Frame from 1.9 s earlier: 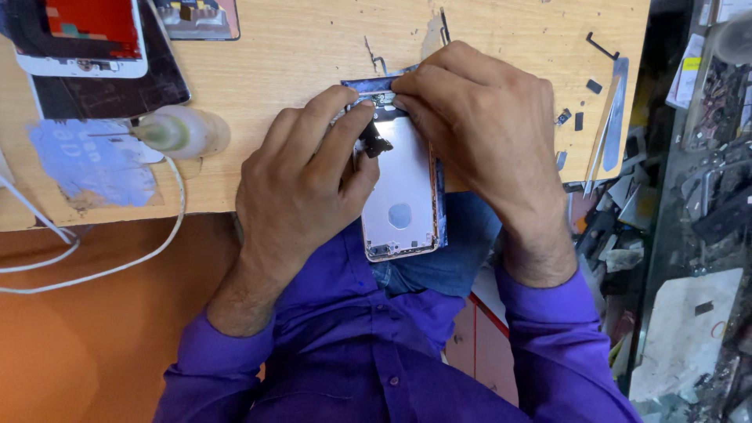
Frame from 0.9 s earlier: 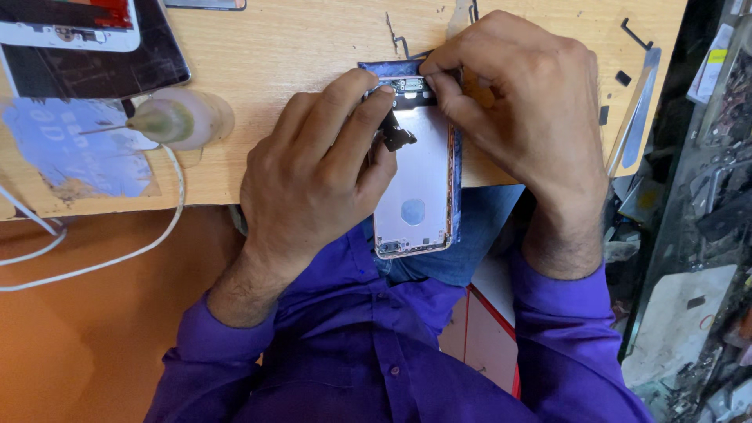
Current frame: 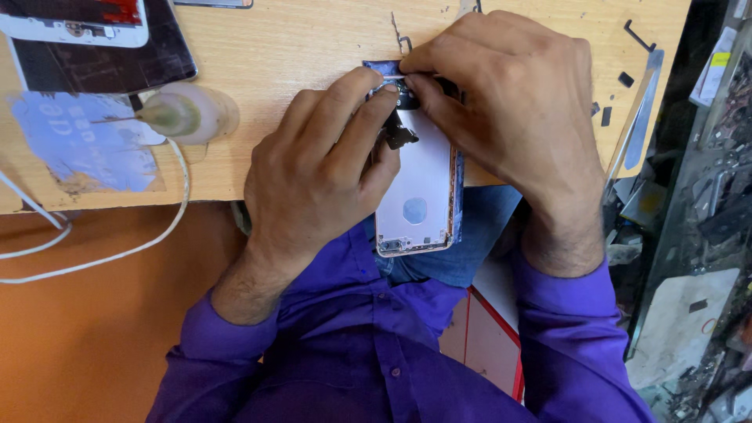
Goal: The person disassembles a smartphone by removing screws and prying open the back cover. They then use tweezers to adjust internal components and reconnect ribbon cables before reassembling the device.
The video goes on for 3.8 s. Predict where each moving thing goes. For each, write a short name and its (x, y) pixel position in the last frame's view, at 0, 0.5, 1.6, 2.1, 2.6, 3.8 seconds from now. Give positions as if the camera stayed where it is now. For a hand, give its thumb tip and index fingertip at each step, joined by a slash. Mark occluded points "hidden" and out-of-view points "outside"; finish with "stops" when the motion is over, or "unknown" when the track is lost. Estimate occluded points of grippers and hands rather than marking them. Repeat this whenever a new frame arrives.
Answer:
metal tweezers: (626, 129) (626, 129) (626, 129) (626, 129) (626, 129) (530, 89)
right hand: (429, 81)/(429, 67) (419, 79)/(420, 67) (564, 48)/(564, 25) unknown

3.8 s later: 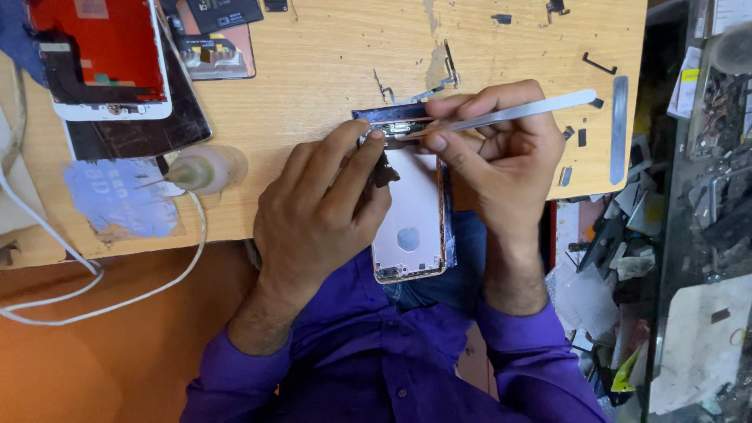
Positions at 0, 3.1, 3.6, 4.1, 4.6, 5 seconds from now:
metal tweezers: (499, 116) outside (519, 141) (459, 167) stops
black charging port flex cable: (387, 159) hidden (427, 147) (386, 175) stops
left hand: (373, 174)/(375, 135) (606, 145)/(622, 116) (411, 156)/(412, 119) (373, 188)/(367, 150) stops
right hand: (446, 134)/(479, 112) outside (467, 134)/(487, 123) (409, 156)/(422, 149) stops

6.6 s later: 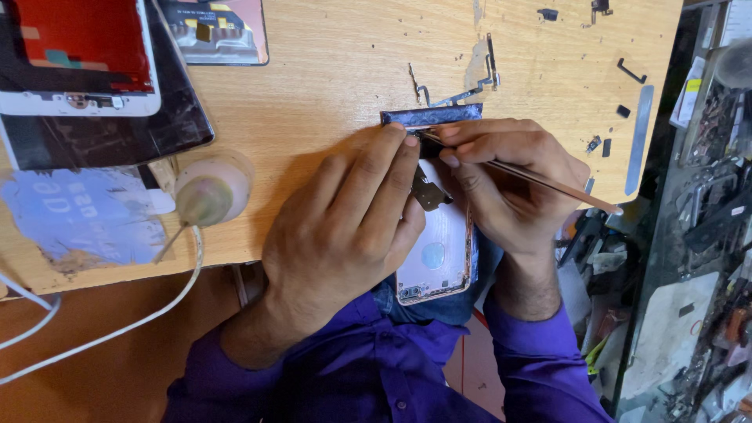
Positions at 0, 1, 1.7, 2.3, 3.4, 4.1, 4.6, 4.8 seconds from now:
metal tweezers: (521, 173) (521, 175) (529, 153) (525, 159) (531, 162) (524, 172) (533, 175) (528, 165)
left hand: (408, 191)/(403, 138) (393, 188)/(408, 138) (383, 195)/(405, 149) (381, 195)/(403, 150) (372, 201)/(400, 148) stops
right hand: (451, 145)/(473, 143) (448, 144)/(471, 145) (449, 137)/(477, 140) (452, 141)/(479, 143) (450, 143)/(479, 141) (447, 147)/(473, 150) (454, 146)/(487, 145) (455, 150)/(489, 146)

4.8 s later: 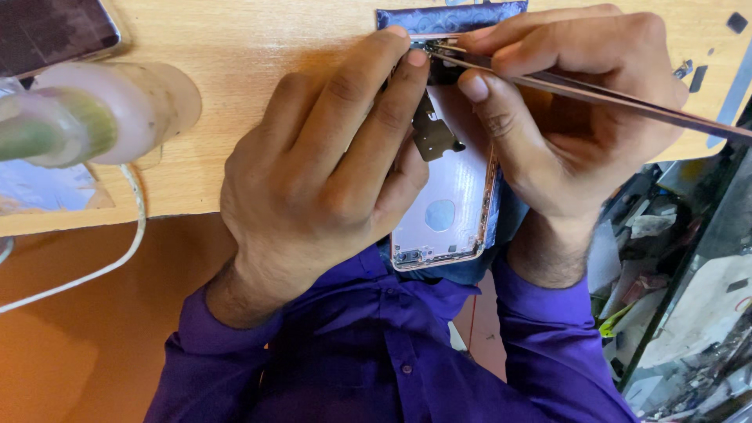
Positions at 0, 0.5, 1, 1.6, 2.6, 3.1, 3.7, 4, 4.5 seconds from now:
metal tweezers: (587, 94) (587, 108) (582, 107) (593, 93) (599, 95) (583, 116) (577, 119) (578, 121) (553, 138)
left hand: (361, 141)/(401, 61) (378, 139)/(409, 59) (394, 139)/(422, 46) (412, 159)/(421, 62) (455, 182)/(411, 59) (451, 188)/(406, 66) (459, 181)/(410, 54) (458, 185)/(407, 55) (464, 184)/(408, 52)
right hand: (480, 70)/(532, 64) (482, 67)/(519, 61) (486, 68)/(513, 61) (487, 70)/(520, 56) (489, 56)/(527, 54) (479, 71)/(514, 55) (475, 75)/(510, 60) (473, 74)/(513, 62) (451, 68)/(498, 75)

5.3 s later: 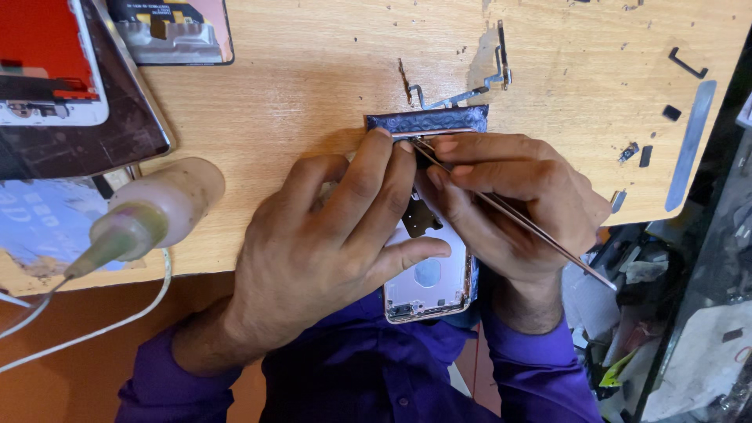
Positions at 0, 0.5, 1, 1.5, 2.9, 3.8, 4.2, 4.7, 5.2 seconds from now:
metal tweezers: (515, 215) (496, 224) (493, 229) (495, 229) (493, 229) (578, 214) (618, 208) (647, 226) (517, 205)
black charging port flex cable: (417, 201) (420, 200) (419, 202) (420, 201) (419, 204) (412, 197) (410, 198) (410, 198) (401, 195)
left hand: (442, 254)/(398, 153) (444, 254)/(399, 148) (440, 256)/(402, 151) (438, 249)/(403, 150) (444, 255)/(399, 152) (448, 267)/(393, 158) (448, 245)/(412, 166) (405, 255)/(386, 256) (368, 329)/(354, 318)
right hand: (432, 162)/(472, 165) (418, 176)/(457, 180) (417, 171)/(454, 182) (423, 165)/(463, 183) (416, 175)/(458, 182) (512, 164)/(580, 161) (570, 213)/(597, 171) (599, 233)/(614, 195) (458, 176)/(488, 170)

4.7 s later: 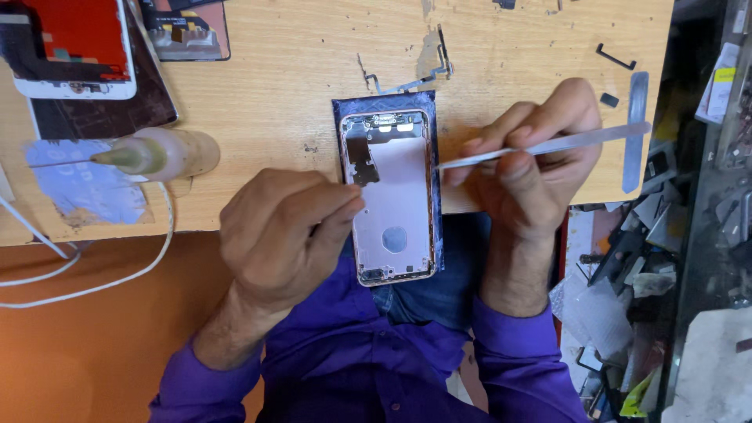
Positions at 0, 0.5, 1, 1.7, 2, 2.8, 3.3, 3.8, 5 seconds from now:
metal tweezers: (543, 147) (453, 156) (452, 145) (458, 142) (457, 144) (455, 145) (473, 137) (529, 187) (428, 111)
left hand: (361, 200)/(341, 193) (345, 291)/(330, 276) (344, 156)/(340, 118) (358, 116)/(345, 111) (357, 120)/(341, 113) (358, 122)/(343, 114) (329, 120)/(340, 98) (349, 167)/(359, 137) (336, 199)/(351, 146)
right hand: (503, 154)/(520, 130) (405, 138)/(424, 126) (406, 128)/(425, 128) (411, 127)/(428, 126) (409, 129)/(427, 128) (406, 130)/(426, 129) (426, 123)/(454, 123) (499, 134)/(485, 127) (392, 112)/(411, 108)

